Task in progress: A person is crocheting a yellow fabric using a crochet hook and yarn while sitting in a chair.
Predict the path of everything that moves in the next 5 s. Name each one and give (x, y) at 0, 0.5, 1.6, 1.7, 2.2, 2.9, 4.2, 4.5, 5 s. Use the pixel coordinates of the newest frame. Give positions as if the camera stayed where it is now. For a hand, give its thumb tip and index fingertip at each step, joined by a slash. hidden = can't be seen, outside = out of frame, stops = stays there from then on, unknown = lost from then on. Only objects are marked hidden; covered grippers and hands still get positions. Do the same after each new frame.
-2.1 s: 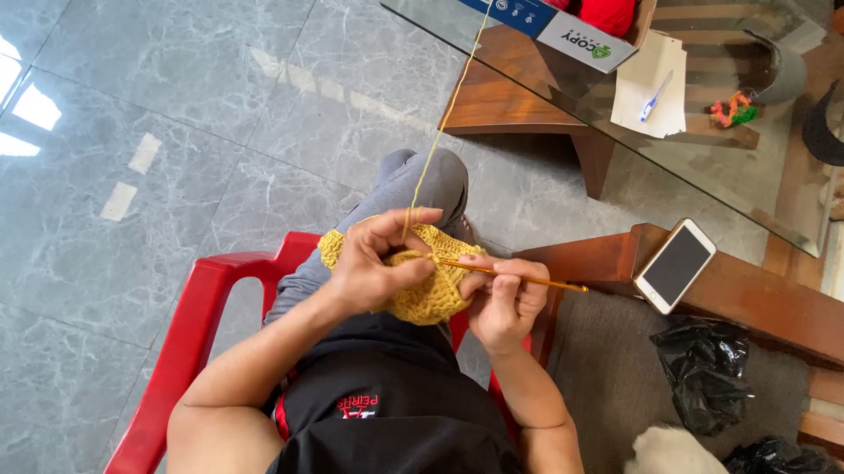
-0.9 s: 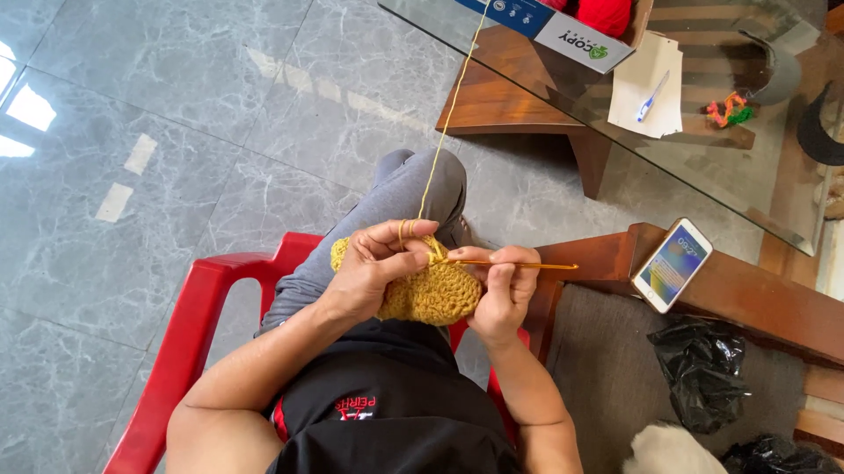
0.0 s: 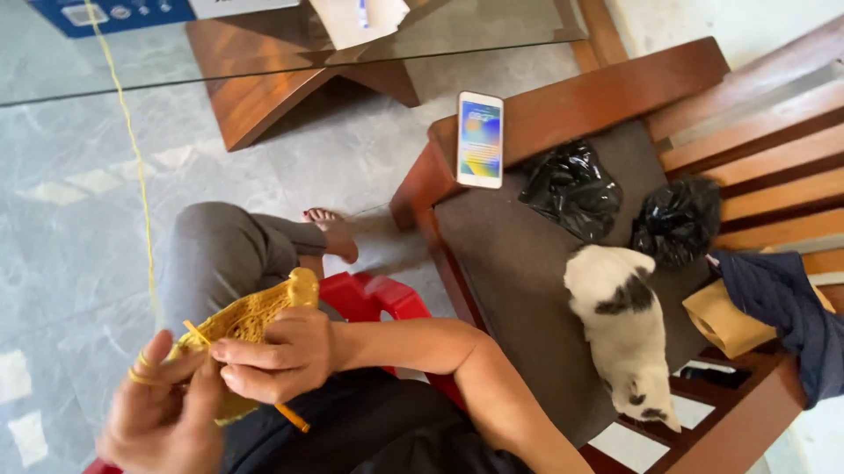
yellow crochet fabric with trailing yarn: (244, 336) (262, 350) (270, 366) (273, 375) (269, 394) (262, 411) (260, 407) (267, 402) (256, 405)
orange-gold crochet hook: (247, 377) (255, 360) (348, 304) (328, 301) (319, 304) (296, 359) (308, 343) (282, 377) (292, 349)
left hand: (211, 357)/(172, 337) (212, 360)/(175, 321) (256, 334)/(227, 310) (272, 339)/(249, 310) (199, 362)/(175, 333) (232, 421)/(95, 335) (233, 403)/(162, 324) (252, 375)/(151, 326) (266, 364)/(128, 330)
right hand: (233, 364)/(239, 371) (236, 355)/(240, 360) (313, 315)/(307, 320) (320, 301)/(321, 301) (321, 303)/(318, 303) (290, 367)/(274, 368) (310, 346)/(292, 346) (261, 380)/(264, 378) (280, 359)/(274, 352)

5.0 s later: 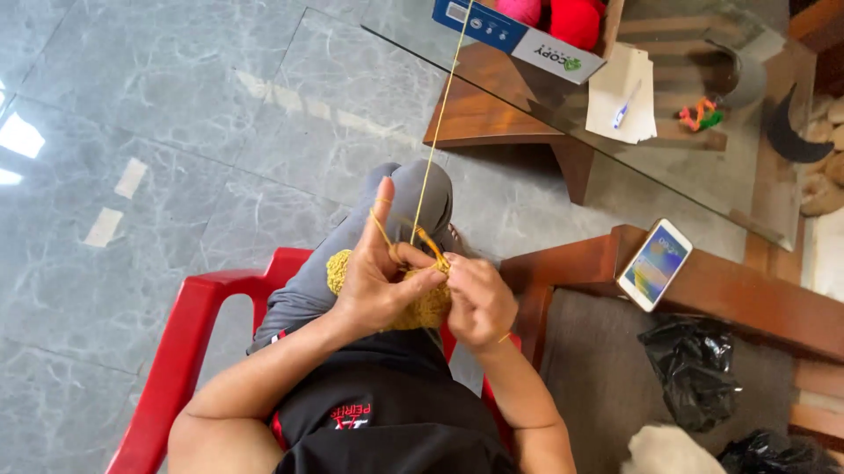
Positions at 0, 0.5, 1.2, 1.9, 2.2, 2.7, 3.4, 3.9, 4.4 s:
yellow crochet fabric with trailing yarn: (413, 300) (412, 301) (393, 319) (405, 303) (401, 306) (410, 312) (404, 314) (409, 309) (402, 309)
orange-gold crochet hook: (462, 283) (482, 285) (495, 303) (475, 280) (451, 294) (489, 276) (454, 306) (479, 299) (450, 294)
left hand: (442, 279)/(383, 190) (431, 284)/(395, 184) (415, 305)/(416, 201) (437, 293)/(416, 202) (423, 292)/(408, 215) (418, 286)/(412, 222) (430, 298)/(426, 232) (436, 297)/(436, 244) (437, 295)/(418, 214)
right hand: (450, 283)/(446, 276) (474, 286)/(471, 276) (496, 307)/(490, 300) (477, 282)/(470, 276) (442, 291)/(438, 286) (500, 276)/(489, 273) (438, 302)/(440, 303) (474, 301)/(471, 294) (440, 290)/(439, 292)

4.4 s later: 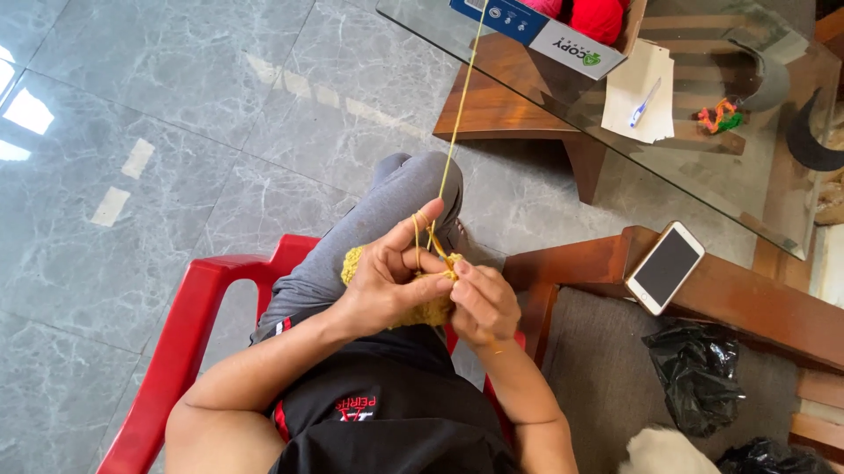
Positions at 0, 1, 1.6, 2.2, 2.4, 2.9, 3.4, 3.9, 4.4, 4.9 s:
yellow crochet fabric with trailing yarn: (415, 300) (436, 314) (445, 304) (418, 306) (413, 308) (416, 270) (398, 225) (395, 226) (388, 235) (394, 240)
orange-gold crochet hook: (464, 288) (522, 271) (507, 294) (512, 301) (509, 298) (490, 218) (499, 217) (506, 267) (507, 247) (511, 247)
left hand: (452, 288)/(437, 205) (414, 261)/(414, 250) (473, 279)/(428, 179) (430, 288)/(437, 188) (418, 286)/(447, 206) (444, 248)/(447, 143) (422, 248)/(447, 182) (457, 260)/(455, 188) (447, 265)/(450, 185) (448, 267)/(454, 184)
right hand: (455, 283)/(454, 285) (532, 274)/(521, 272) (500, 280)/(496, 285) (508, 304)/(504, 296) (517, 305)/(508, 298) (480, 218)/(478, 214) (503, 214)/(498, 215) (499, 248)/(498, 255) (515, 245)/(510, 245) (522, 247)/(515, 247)

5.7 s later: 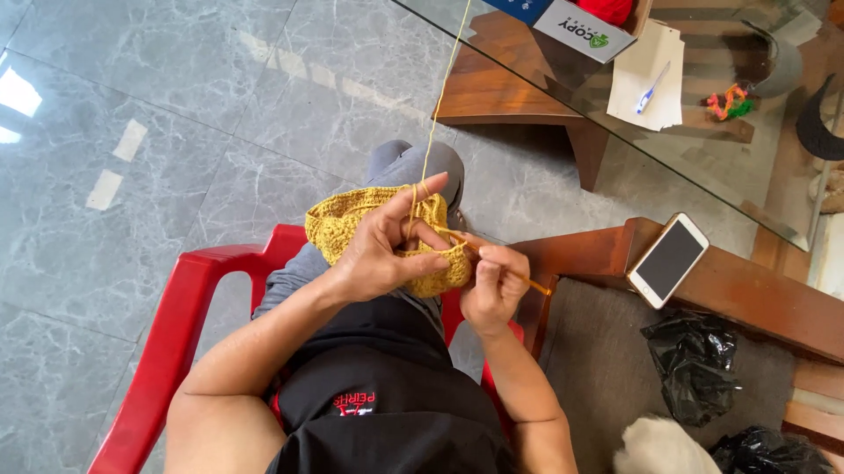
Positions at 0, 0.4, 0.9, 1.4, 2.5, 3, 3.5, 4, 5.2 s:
yellow crochet fabric with trailing yarn: (385, 237) (384, 242) (381, 244) (377, 243) (376, 243) (393, 260) (382, 250) (390, 267) (414, 266)
orange-gold crochet hook: (493, 261) (498, 247) (504, 257) (458, 297) (465, 277) (517, 277) (474, 274) (505, 296) (496, 281)
left hand: (450, 268)/(442, 177) (439, 273)/(452, 204) (427, 268)/(448, 208) (447, 269)/(449, 201) (450, 265)/(435, 176) (437, 257)/(445, 207) (456, 260)/(445, 185) (427, 269)/(449, 211) (452, 270)/(448, 194)
right hand: (490, 259)/(486, 253) (514, 246)/(502, 245) (510, 258)/(497, 255) (440, 285)/(442, 283) (455, 269)/(453, 269) (519, 279)/(507, 274) (460, 263)/(463, 259) (499, 299)/(493, 290) (488, 265)/(486, 263)

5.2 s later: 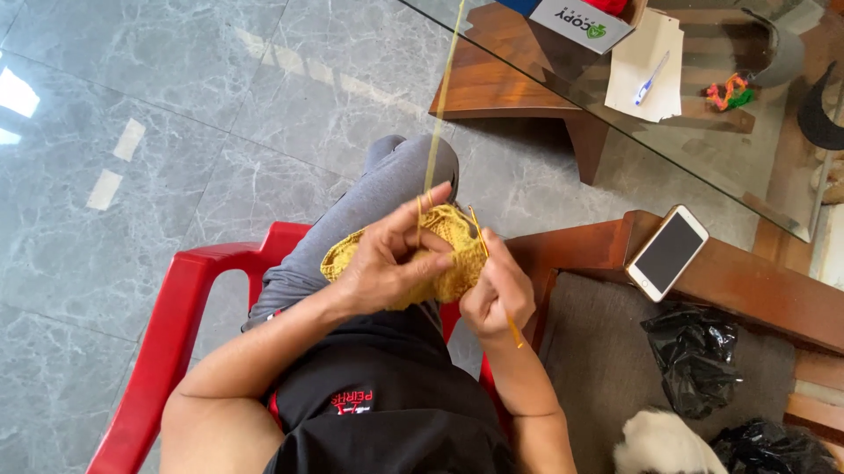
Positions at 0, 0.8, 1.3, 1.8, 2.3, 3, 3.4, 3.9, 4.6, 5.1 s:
yellow crochet fabric with trailing yarn: (411, 262) (413, 289) (395, 287) (409, 289) (410, 285) (412, 290) (411, 287) (422, 293) (396, 287) (407, 291)
orange-gold crochet hook: (494, 276) (516, 260) (461, 280) (507, 307) (511, 273) (517, 273) (515, 273) (513, 261) (465, 272) (510, 291)
left hand: (450, 266)/(445, 189) (433, 257)/(440, 203) (446, 266)/(447, 207) (429, 256)/(435, 211) (438, 256)/(445, 212) (441, 266)/(447, 205) (434, 256)/(438, 212) (431, 261)/(424, 257) (451, 264)/(413, 176) (431, 275)/(421, 173)
right hand: (486, 261)/(484, 259) (527, 259)/(516, 257) (450, 275)/(446, 275) (496, 297)/(489, 298) (505, 271)/(500, 266) (521, 274)/(512, 271) (517, 274)/(511, 270) (524, 260)/(512, 258) (449, 266)/(450, 264) (500, 287)/(495, 280)

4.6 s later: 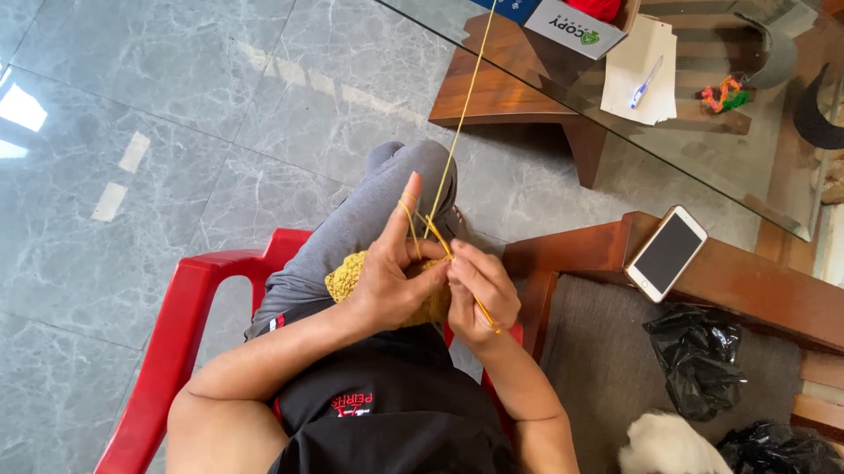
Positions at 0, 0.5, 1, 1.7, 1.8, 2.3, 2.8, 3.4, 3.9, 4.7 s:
yellow crochet fabric with trailing yarn: (396, 290) (406, 293) (402, 295) (397, 304) (399, 302) (424, 292) (378, 231) (390, 243) (387, 252) (382, 256)
orange-gold crochet hook: (463, 274) (507, 292) (468, 286) (514, 287) (514, 280) (494, 258) (465, 213) (492, 241) (496, 244) (477, 278)
left hand: (449, 266)/(411, 181) (430, 277)/(418, 177) (453, 281)/(438, 190) (411, 281)/(449, 225) (437, 282)/(452, 214) (430, 284)/(452, 206) (403, 252)/(423, 188) (428, 258)/(429, 192) (420, 256)/(430, 202) (410, 253)/(426, 209)
right hand: (447, 268)/(449, 266) (497, 287)/(492, 281) (452, 282)/(457, 283) (513, 294)/(505, 286) (518, 284)/(508, 277) (501, 257)/(493, 256) (463, 211)/(459, 212) (484, 234)/(482, 237) (500, 244)/(494, 243) (467, 260)/(463, 269)

